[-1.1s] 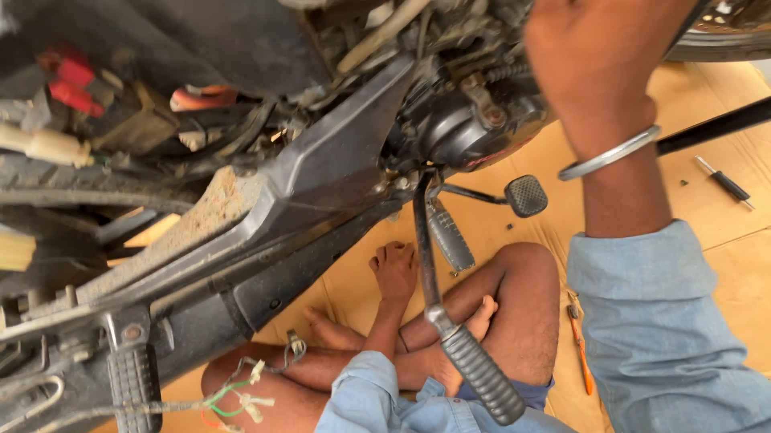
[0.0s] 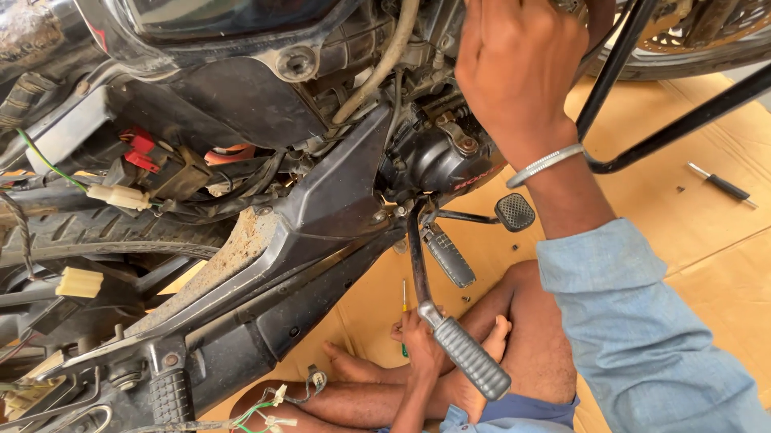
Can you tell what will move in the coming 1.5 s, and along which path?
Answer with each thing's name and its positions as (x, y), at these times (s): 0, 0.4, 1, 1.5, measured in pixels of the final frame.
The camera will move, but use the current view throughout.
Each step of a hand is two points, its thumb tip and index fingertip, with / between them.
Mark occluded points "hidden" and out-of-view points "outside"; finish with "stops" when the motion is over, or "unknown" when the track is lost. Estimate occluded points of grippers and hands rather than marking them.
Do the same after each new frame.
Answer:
left hand: (445, 320)/(442, 310) (445, 340)/(442, 338) (412, 356)/(409, 352) (410, 361)/(404, 357)
right hand: outside/(485, 7) outside/(500, 11) (485, 32)/outside (491, 17)/outside

